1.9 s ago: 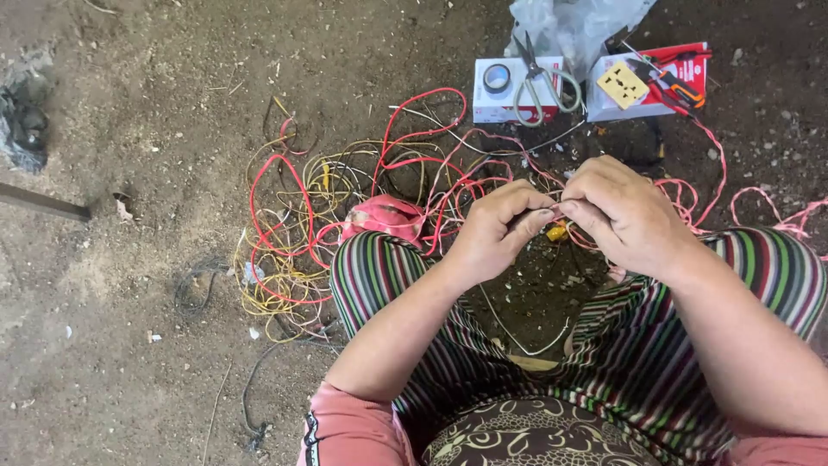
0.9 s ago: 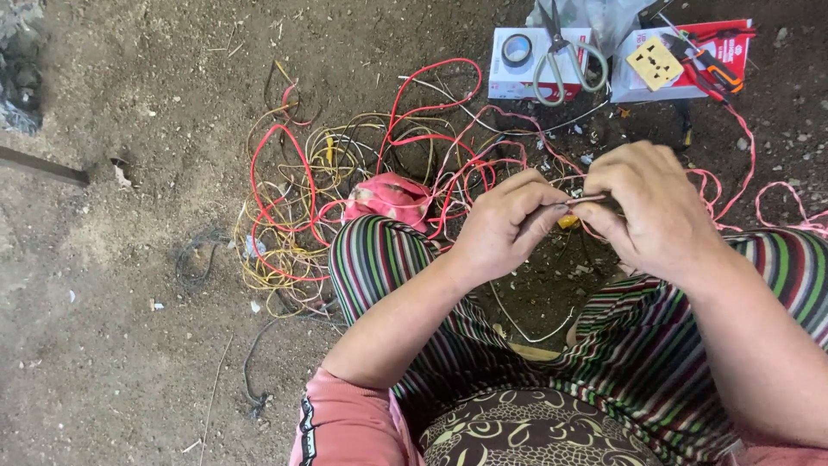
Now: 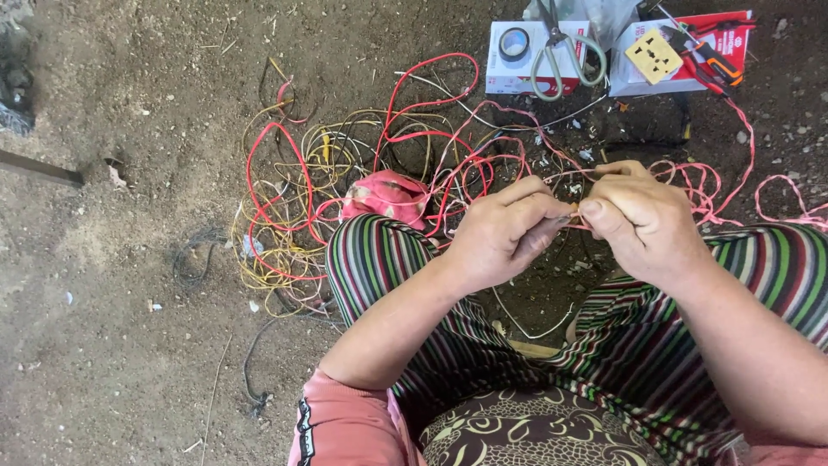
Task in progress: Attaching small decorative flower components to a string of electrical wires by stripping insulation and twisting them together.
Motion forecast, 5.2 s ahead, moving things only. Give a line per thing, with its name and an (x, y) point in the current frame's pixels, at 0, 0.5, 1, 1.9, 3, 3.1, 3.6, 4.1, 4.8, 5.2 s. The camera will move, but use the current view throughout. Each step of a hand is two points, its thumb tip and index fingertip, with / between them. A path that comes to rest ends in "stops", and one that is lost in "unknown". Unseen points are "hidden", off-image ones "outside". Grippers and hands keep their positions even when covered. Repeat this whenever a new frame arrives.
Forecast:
large scissors with grey-green handles: (560, 43) (560, 43) (560, 43) (560, 43) (560, 43) (560, 43) (560, 43) (560, 39) (590, 72) (541, 197)
pink twisted electrical wire: (577, 211) (574, 215) (576, 232) (561, 199) (531, 170) (525, 164) (512, 142) (508, 134) (508, 152) (503, 175)
left hand: (549, 226)/(567, 211) (563, 225)/(569, 213) (557, 240)/(569, 227) (537, 210)/(546, 206) (524, 182)/(523, 175) (513, 175)/(519, 167) (508, 157)/(511, 147) (505, 150)/(505, 133) (500, 167)/(506, 150) (492, 172)/(497, 168)
right hand: (583, 201)/(601, 229) (574, 217)/(597, 222) (584, 224)/(593, 260) (638, 179)/(607, 190) (593, 141)/(612, 113) (580, 132)/(601, 102) (543, 88)/(567, 64) (559, 90)/(581, 36) (572, 164)/(616, 17) (548, 249)/(561, 148)

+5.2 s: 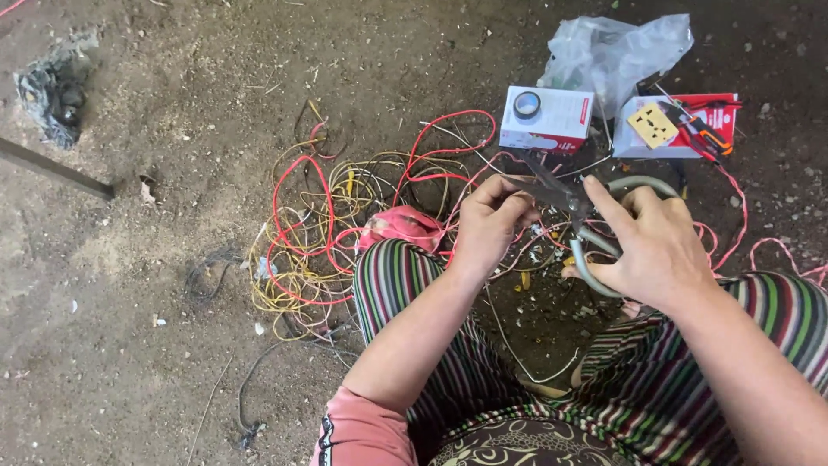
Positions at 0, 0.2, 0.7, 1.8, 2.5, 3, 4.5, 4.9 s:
large scissors with grey-green handles: (581, 214) (588, 209) (595, 209) (594, 212) (592, 211) (596, 211) (603, 214) (602, 217)
pink twisted electrical wire: (533, 201) (538, 195) (550, 185) (553, 187) (549, 183) (550, 184) (552, 192) (557, 189)
left hand: (523, 198)/(528, 194) (528, 195)/(537, 184) (540, 194)/(553, 183) (545, 194)/(547, 192) (545, 188)/(550, 179) (546, 187)/(546, 189) (544, 196)/(557, 192) (551, 195)/(560, 191)
right hand: (569, 272)/(588, 181) (576, 271)/(596, 178) (577, 265)/(599, 178) (581, 256)/(590, 182) (567, 282)/(596, 172) (574, 240)/(600, 173) (575, 274)/(596, 178) (580, 272)/(592, 186)

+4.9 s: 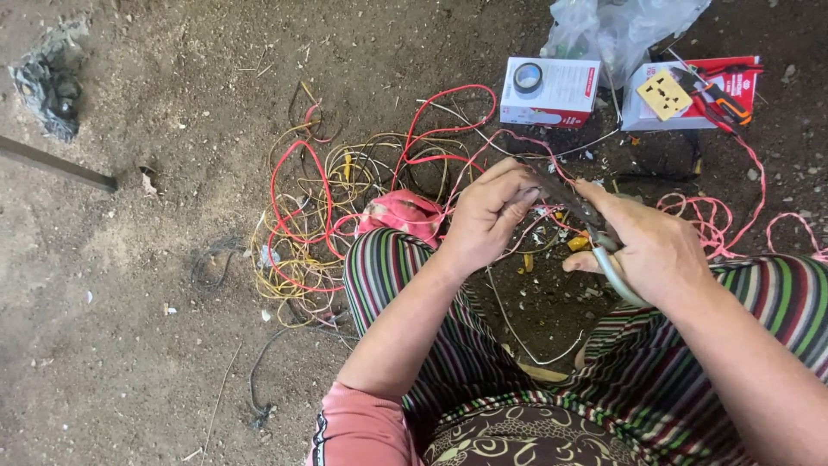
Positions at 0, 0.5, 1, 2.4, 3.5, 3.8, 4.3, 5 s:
right hand: (571, 276)/(583, 183) (570, 287)/(595, 167) (564, 273)/(583, 173) (567, 285)/(596, 163) (560, 271)/(585, 175) (557, 261)/(583, 181) (568, 262)/(573, 192) (549, 279)/(549, 192)

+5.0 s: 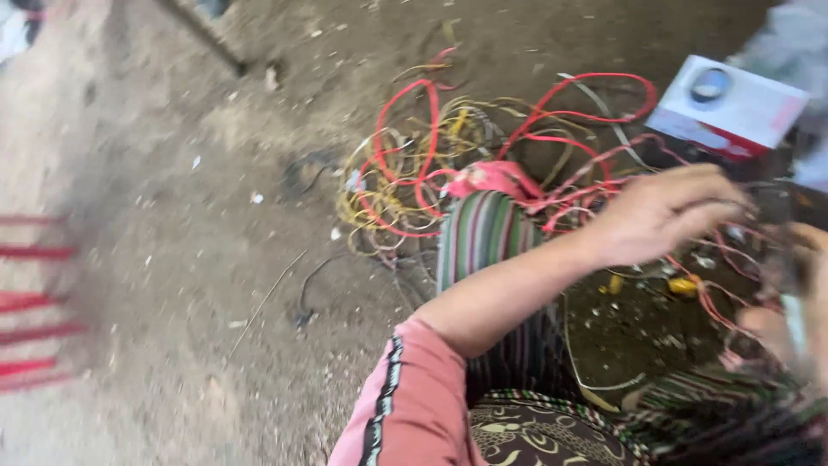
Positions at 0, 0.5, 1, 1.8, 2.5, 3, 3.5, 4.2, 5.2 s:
large scissors with grey-green handles: (781, 265) outside outside outside outside outside (785, 262) (800, 255) (796, 263)
pink twisted electrical wire: (750, 212) (768, 258) (786, 244) (798, 262) (810, 257) (801, 238) (739, 221) (753, 208) (760, 210)
left hand: (729, 213)/(741, 207) (749, 270)/(755, 268) (758, 247)/(783, 239) (771, 263)/(791, 258) (783, 271)/(809, 268) (782, 247)/(796, 242) (732, 222)/(766, 206) (748, 205)/(772, 200) (758, 202)/(766, 211)
right hand: (684, 302)/(728, 211) (773, 284)/(819, 234) (811, 252)/outside (807, 261)/outside (818, 268)/outside (799, 253)/outside (730, 293)/(822, 220) (721, 282)/outside (722, 296)/outside

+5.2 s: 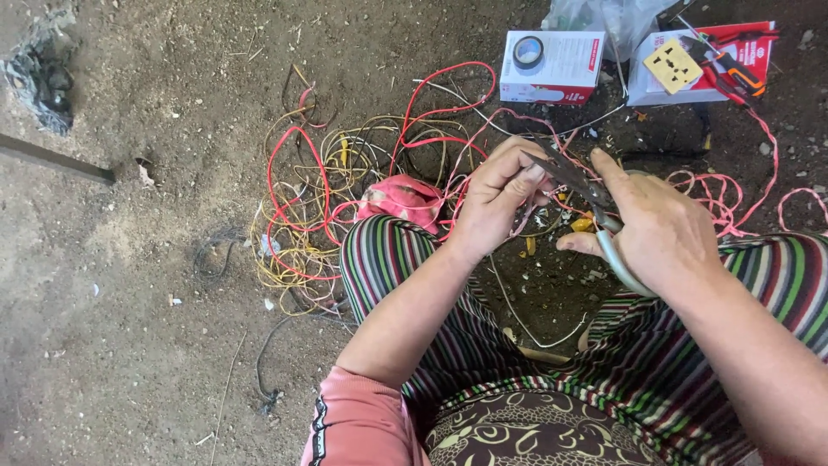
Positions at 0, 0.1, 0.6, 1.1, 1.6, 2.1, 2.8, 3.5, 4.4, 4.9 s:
large scissors with grey-green handles: (600, 202) (599, 202) (602, 209) (603, 212) (602, 205) (600, 205) (653, 175) (652, 171) (651, 207) (664, 197)
pink twisted electrical wire: (543, 176) (542, 175) (544, 168) (543, 165) (543, 170) (542, 165) (563, 173) (598, 195) (597, 195) (601, 185)
left hand: (539, 170)/(548, 175) (539, 170)/(548, 178) (538, 169)/(547, 174) (538, 166)/(547, 171) (537, 167)/(547, 171) (536, 166)/(543, 177) (548, 172)/(566, 183) (580, 202)/(588, 191) (580, 203)/(593, 200) (573, 200)/(585, 191)
right hand: (564, 251)/(606, 152) (565, 252)/(604, 152) (569, 259)/(592, 162) (568, 253)/(582, 172) (570, 259)/(585, 158) (572, 254)/(592, 158) (608, 207)/(637, 137) (616, 200)/(643, 122) (617, 199)/(653, 164) (628, 197)/(641, 171)

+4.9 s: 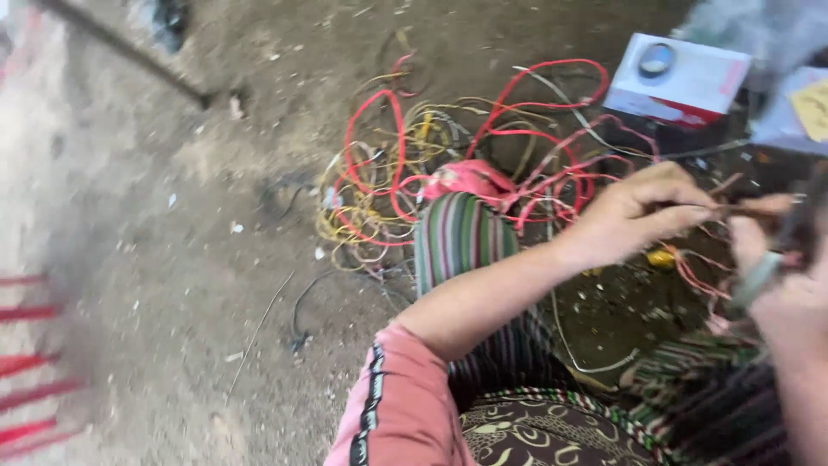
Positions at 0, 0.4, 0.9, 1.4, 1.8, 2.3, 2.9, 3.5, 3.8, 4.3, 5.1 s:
large scissors with grey-green handles: (789, 239) (751, 224) (700, 204) (690, 206) (703, 196) (688, 200) (691, 206) (696, 221) (696, 219) (690, 217) (706, 224)
pink twisted electrical wire: (722, 210) (684, 163) (660, 158) (653, 178) (672, 170) (645, 161) (644, 158) (655, 160) (656, 158) (654, 154) (661, 158)
left hand: (694, 217)/(710, 211) (662, 178)/(675, 169) (647, 163)/(654, 151) (644, 175)/(655, 179) (661, 181)/(678, 164) (632, 161)/(650, 151) (634, 165)/(652, 159) (640, 166)/(656, 161) (640, 166)/(656, 160) (638, 163)/(655, 157) (645, 163)/(662, 159)

